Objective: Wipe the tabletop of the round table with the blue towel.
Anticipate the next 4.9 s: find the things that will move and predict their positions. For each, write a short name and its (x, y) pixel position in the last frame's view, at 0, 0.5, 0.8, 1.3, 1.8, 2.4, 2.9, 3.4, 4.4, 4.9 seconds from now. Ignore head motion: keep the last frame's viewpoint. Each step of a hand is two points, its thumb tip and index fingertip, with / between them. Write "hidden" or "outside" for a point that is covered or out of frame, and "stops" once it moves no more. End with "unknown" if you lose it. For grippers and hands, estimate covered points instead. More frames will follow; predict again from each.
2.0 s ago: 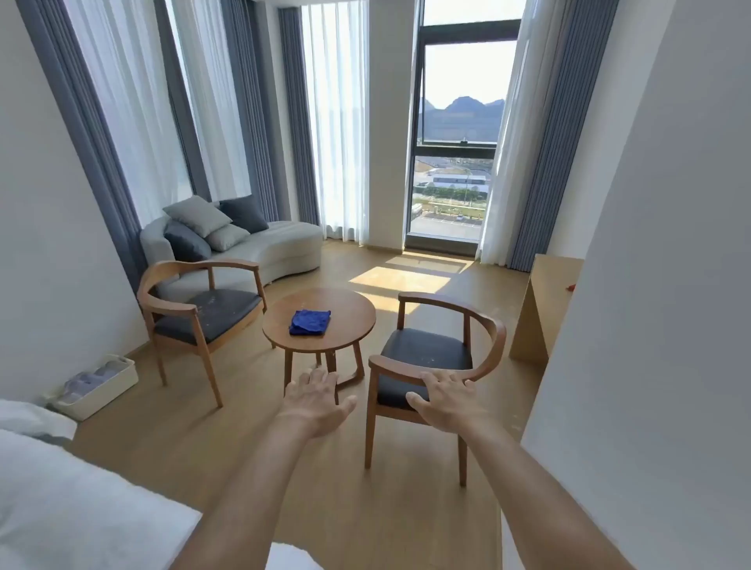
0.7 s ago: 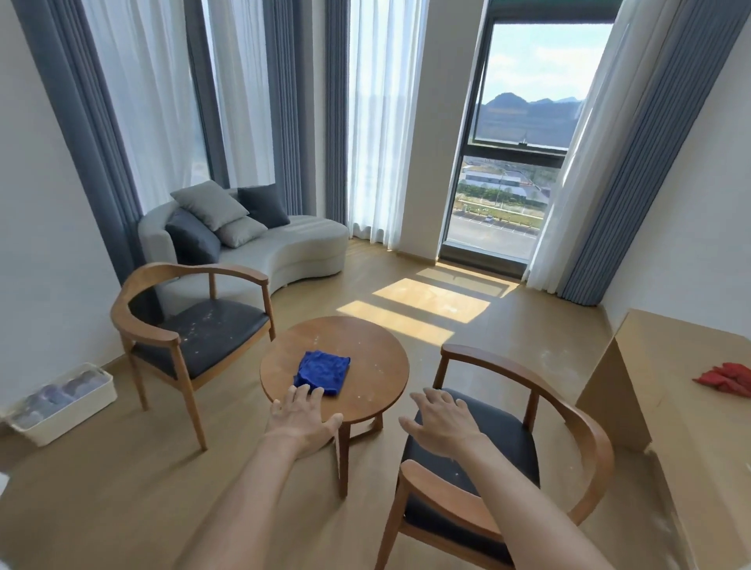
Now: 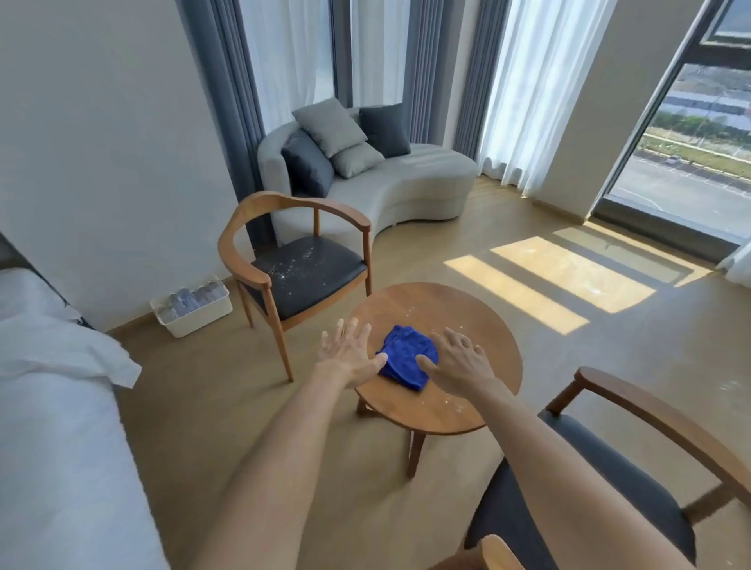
blue towel: (406, 356) (406, 356) (406, 356) (406, 356) (406, 356) (407, 364) (403, 363) (397, 374) (385, 366) (368, 352)
left hand: (384, 351)/(366, 318) (372, 301)/(362, 279) (375, 279)/(373, 260) (388, 312)/(390, 300) (405, 330)/(408, 320) (405, 333)/(412, 327) (385, 337)/(393, 337) (383, 345)/(384, 347) (356, 317)/(366, 304) (389, 303)/(400, 293)
right hand: (419, 354)/(432, 330) (400, 301)/(413, 288) (398, 292)/(418, 287) (401, 322)/(419, 322) (422, 343)/(436, 338) (434, 349)/(435, 342) (430, 363)/(424, 354) (402, 377)/(402, 362) (371, 358)/(378, 342) (358, 344)/(362, 328)

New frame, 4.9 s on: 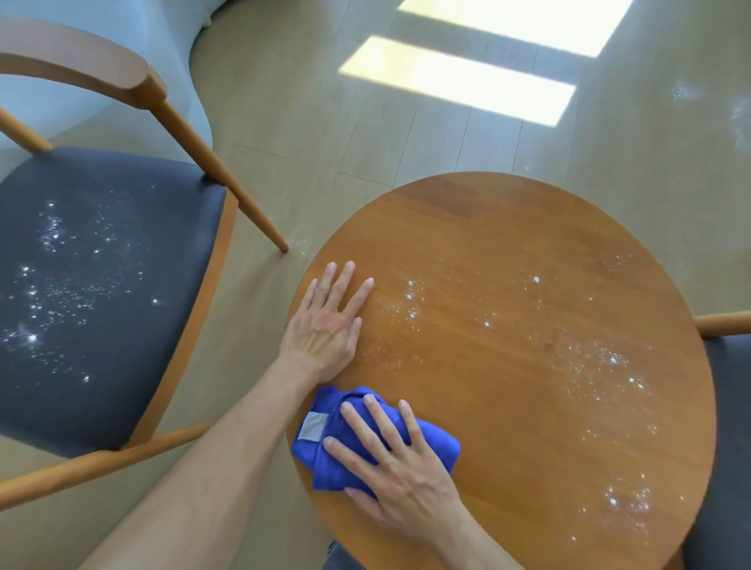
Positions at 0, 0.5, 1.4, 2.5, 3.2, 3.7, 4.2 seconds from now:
blue towel: (371, 441) (533, 284) (559, 335) (595, 316) (667, 467) (437, 541) (669, 429)
left hand: (357, 313)/(366, 271) (358, 304)/(365, 273) (465, 396)/(461, 347) (487, 424)/(458, 372) (484, 428)/(465, 364) (467, 393)/(471, 360) (455, 390)/(471, 361)
right hand: (353, 478)/(336, 431) (500, 297)/(516, 263) (532, 348)/(547, 313) (580, 340)/(581, 304) (640, 471)/(661, 442) (404, 568)/(428, 521) (634, 427)/(662, 402)

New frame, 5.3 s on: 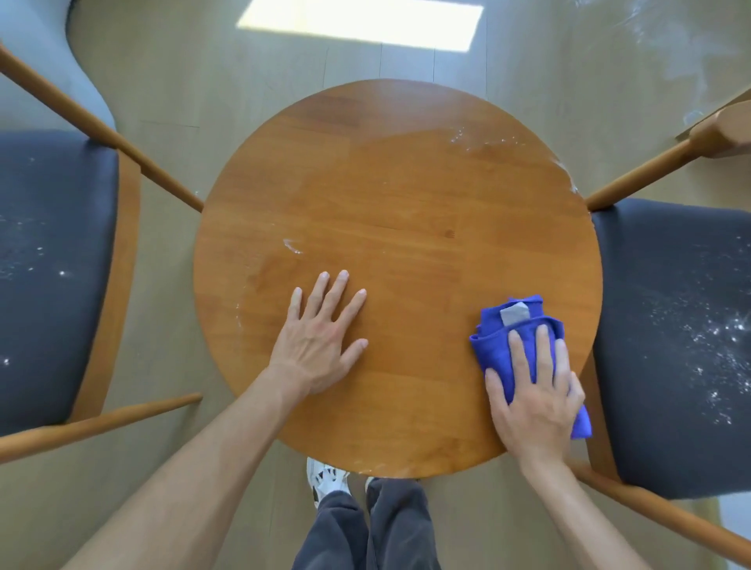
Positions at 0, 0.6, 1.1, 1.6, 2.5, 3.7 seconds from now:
blue towel: (528, 364) (302, 428) (356, 312) (351, 319) (350, 206) (519, 191)
left hand: (365, 334)/(359, 284) (330, 310)/(333, 284) (306, 308)/(301, 276) (389, 350)/(378, 296) (385, 218)/(376, 178) (536, 219)/(553, 190)
right hand: (497, 365)/(517, 336) (279, 452)/(265, 421) (329, 311)/(347, 285) (464, 321)/(473, 295) (420, 280)/(424, 254) (422, 300)/(429, 270)

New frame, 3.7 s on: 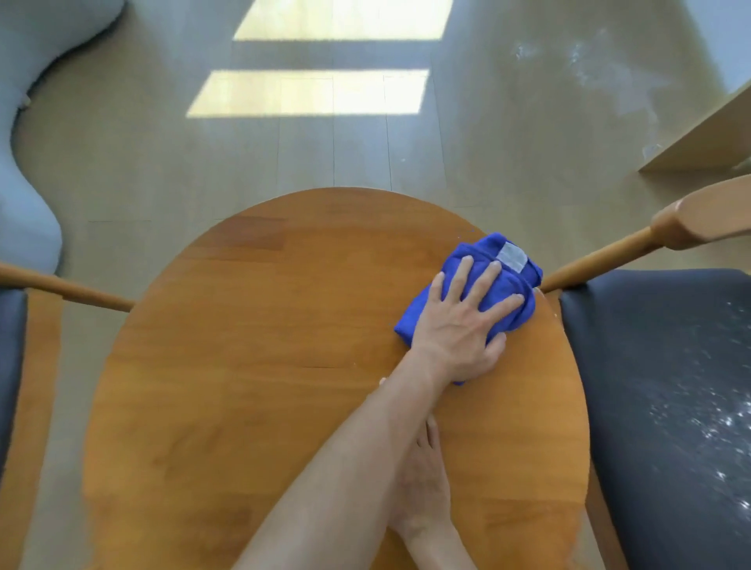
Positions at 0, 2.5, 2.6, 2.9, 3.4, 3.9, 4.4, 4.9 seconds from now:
blue towel: (472, 300) (413, 279) (301, 267) (193, 298) (477, 334) (219, 269) (445, 248) (391, 331)
left hand: (495, 335)/(509, 296) (433, 301)/(438, 264) (326, 283)/(316, 247) (230, 295)/(207, 268) (489, 372)/(506, 335) (251, 269)/(236, 239) (477, 271)/(476, 234) (410, 363)/(414, 323)
right hand: (374, 449)/(380, 406) (438, 470)/(438, 426) (436, 468)/(434, 425) (435, 468)/(433, 421) (438, 467)/(438, 423) (436, 463)/(435, 418) (438, 458)/(434, 413) (437, 466)/(436, 420)

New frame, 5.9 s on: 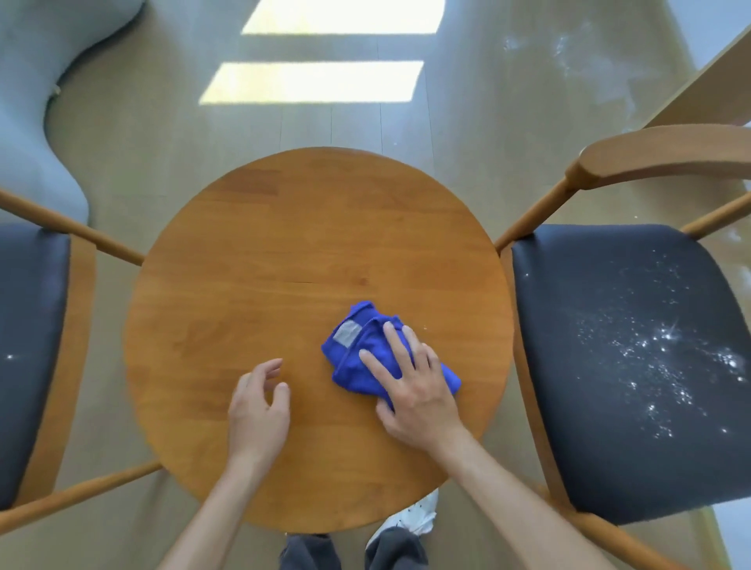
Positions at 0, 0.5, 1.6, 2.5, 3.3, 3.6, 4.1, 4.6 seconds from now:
blue towel: (385, 356) (436, 316) (280, 457) (234, 241) (368, 220) (222, 259) (246, 480) (448, 376)
left hand: (279, 384)/(282, 361) (218, 400)/(219, 372) (218, 428)/(192, 378) (242, 370)/(214, 327) (239, 355)/(207, 314) (184, 368)/(168, 332) (183, 380)/(174, 348) (296, 383)/(286, 346)
right hand: (388, 398)/(369, 355) (407, 327)/(429, 298) (257, 488)/(266, 445) (217, 270)/(219, 236) (345, 226)/(364, 201) (205, 283)/(215, 255) (241, 509)/(230, 477) (430, 397)/(439, 364)

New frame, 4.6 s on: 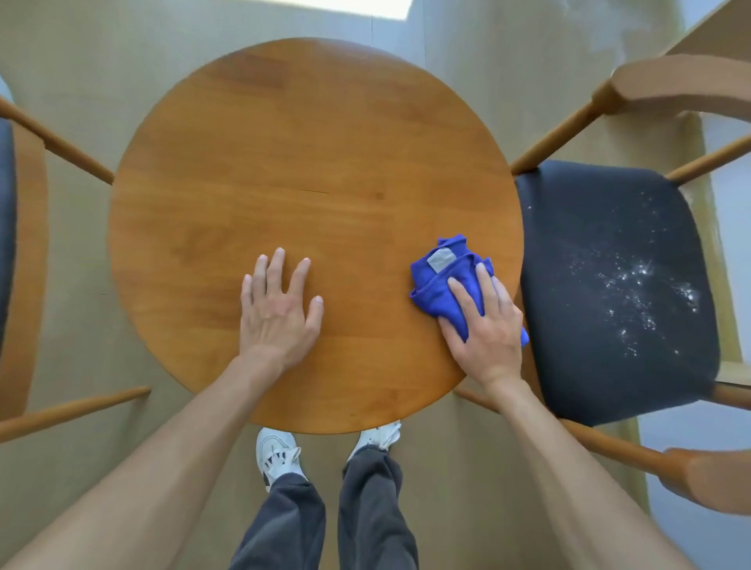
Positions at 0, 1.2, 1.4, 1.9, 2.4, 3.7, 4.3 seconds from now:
blue towel: (464, 294) (268, 258) (321, 300) (453, 275) (450, 190) (292, 382) (79, 409)
left hand: (315, 294)/(301, 257) (212, 278)/(187, 257) (239, 281)/(213, 259) (268, 321)/(244, 281) (280, 330)/(241, 276) (231, 391)/(204, 333) (29, 451)/outside
right hand: (444, 314)/(455, 282) (255, 287)/(257, 253) (315, 326)/(306, 296) (427, 295)/(448, 258) (418, 199)/(449, 168) (293, 440)/(281, 382) (87, 436)/(52, 349)

